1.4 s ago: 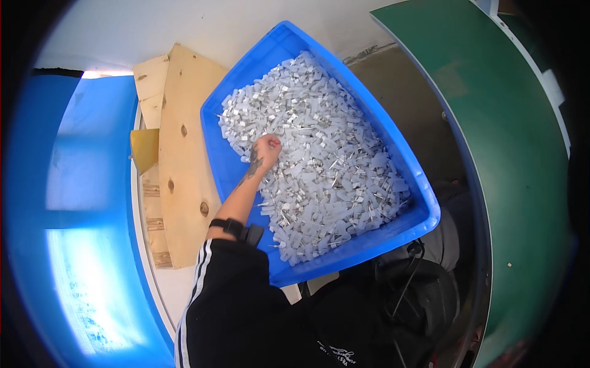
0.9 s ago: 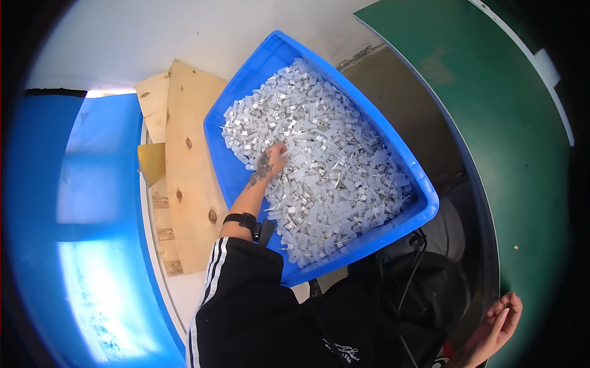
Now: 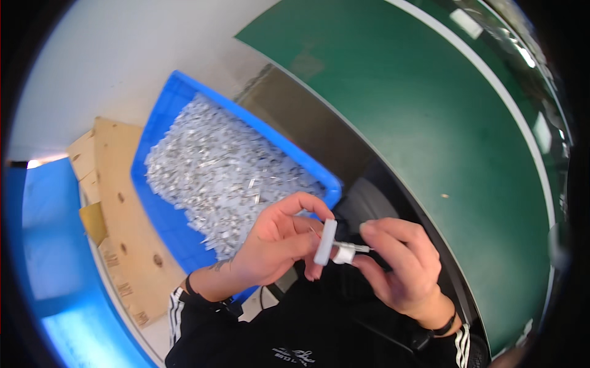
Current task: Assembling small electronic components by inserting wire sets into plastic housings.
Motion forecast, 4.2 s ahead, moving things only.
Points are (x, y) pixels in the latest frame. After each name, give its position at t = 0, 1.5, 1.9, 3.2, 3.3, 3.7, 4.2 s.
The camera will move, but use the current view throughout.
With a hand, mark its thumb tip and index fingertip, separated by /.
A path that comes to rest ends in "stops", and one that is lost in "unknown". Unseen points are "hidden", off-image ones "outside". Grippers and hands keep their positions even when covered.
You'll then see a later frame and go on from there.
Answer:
white plastic housing with wire set: (330, 244) (426, 281) (423, 274) hidden hidden hidden hidden
white plastic housing with wire set: hidden hidden hidden hidden (204, 168) (347, 221) (426, 237)
left hand: (315, 235)/(326, 209) (414, 287)/(427, 267) (413, 283)/(425, 260) (198, 174)/(196, 173) (201, 166)/(201, 167) (332, 205)/(335, 202) (400, 249)/(412, 230)
right hand: (362, 256)/(367, 231) (417, 277)/(423, 270) (424, 277)/(425, 266) unknown

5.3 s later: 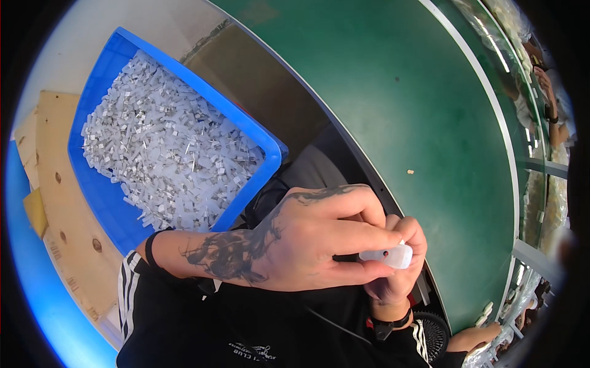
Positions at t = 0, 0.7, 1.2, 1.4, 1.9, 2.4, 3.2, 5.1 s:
white plastic housing with wire set: (391, 256) (413, 241) hidden hidden hidden hidden hidden hidden
white plastic housing with wire set: hidden hidden hidden hidden (145, 128) (305, 239) (353, 244) hidden
left hand: (376, 269)/(400, 238) (335, 255)/(353, 222) (154, 146)/(155, 140) (160, 141)/(158, 133) (149, 137)/(144, 134) (287, 249)/(275, 239) (347, 270)/(356, 227) (164, 146)/(162, 140)
right hand: (388, 259)/(392, 247) (418, 250)/(419, 222) unknown

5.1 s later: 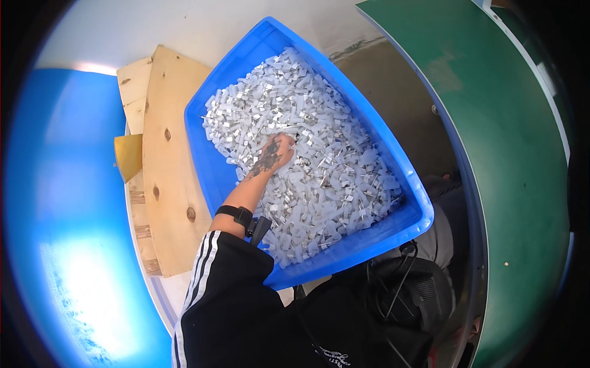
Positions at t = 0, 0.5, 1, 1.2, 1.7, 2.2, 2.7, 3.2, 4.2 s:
white plastic housing with wire set: hidden hidden hidden hidden (288, 129) (401, 266) (432, 280) (434, 293) (460, 318)
left hand: (292, 150)/(291, 144) (279, 149)/(285, 140) (285, 150)/(284, 144) (289, 149)/(289, 143) (284, 138)/(281, 126) (382, 256)/(394, 219) (418, 288)/(436, 260) (423, 298)/(441, 279) (440, 329)/(471, 303)

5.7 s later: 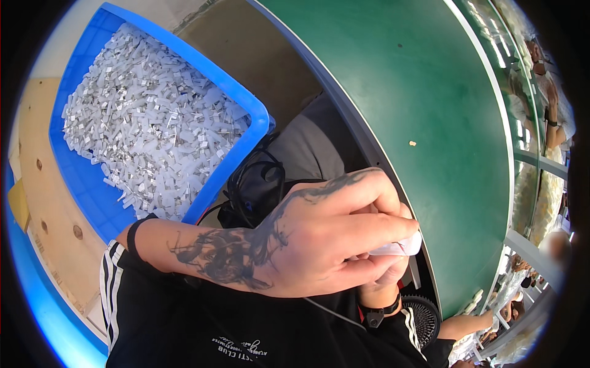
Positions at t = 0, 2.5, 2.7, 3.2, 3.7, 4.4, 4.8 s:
wire set with white tag: hidden hidden hidden (179, 117) (274, 166) (383, 218) (413, 207)
left hand: (391, 251)/(419, 229) (130, 150)/(126, 141) (172, 129)/(174, 115) (182, 119)/(182, 114) (271, 174)/(272, 170) (357, 197)/(365, 203) (141, 93)/(152, 100)
right hand: (388, 240)/(382, 231) (485, 232)/(498, 222) (479, 228)/(494, 219) (463, 230)/(474, 211) (294, 205)/(286, 188) (370, 214)/(377, 207) (409, 209)/(407, 200)

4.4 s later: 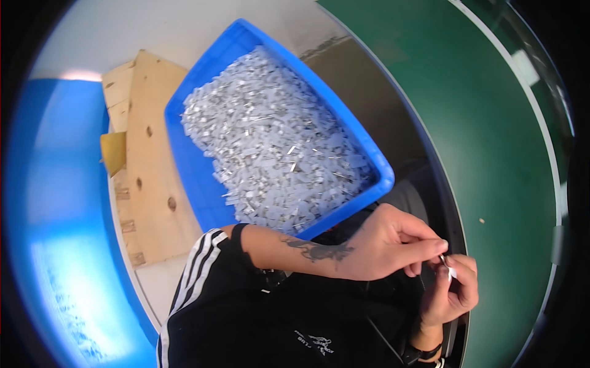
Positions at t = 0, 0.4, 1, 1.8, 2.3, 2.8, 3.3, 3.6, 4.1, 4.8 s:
wire set with white tag: (447, 267) (468, 264) (484, 266) (480, 276) (466, 274) (459, 273) (451, 282) (460, 296) (453, 286) hidden
white plastic housing: hidden hidden hidden (467, 241) (460, 248) (449, 258) (448, 268) (455, 288) (454, 288) hidden
left hand: (436, 247)/(439, 254) (281, 122)/(288, 131) (251, 132)/(250, 133) (462, 246)/(473, 234) (451, 262)/(471, 238) (439, 267)/(458, 252) (436, 278)/(458, 259) (443, 293)/(466, 273) (450, 292)/(469, 277) (242, 145)/(240, 138)
right hand: (439, 264)/(445, 259) (465, 266)/(466, 259) (480, 266)/(482, 260) (474, 275)/(486, 273) (466, 275)/(478, 270) (457, 271)/(470, 267) (449, 280)/(462, 276) (444, 287)/(454, 283) (446, 292)/(454, 286) unknown

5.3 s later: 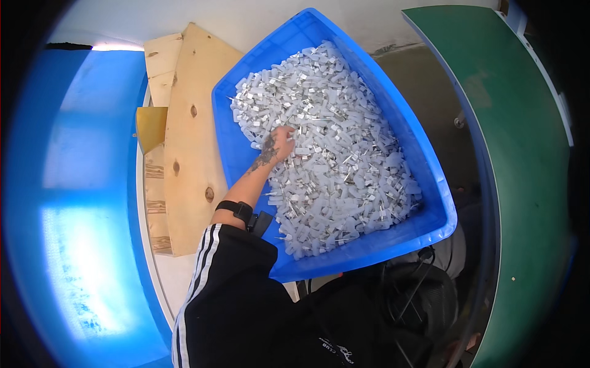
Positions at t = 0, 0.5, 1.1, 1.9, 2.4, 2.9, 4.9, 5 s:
white plastic housing with wire set: hidden hidden (450, 288) (481, 315) (475, 322) (474, 329) hidden hidden
left hand: (294, 145)/(290, 136) (290, 146)/(284, 143) (447, 277)/(464, 275) (467, 317)/(482, 313) (462, 336)/(487, 317) (465, 331)/(487, 320) (302, 142)/(299, 135) (305, 141)/(301, 134)

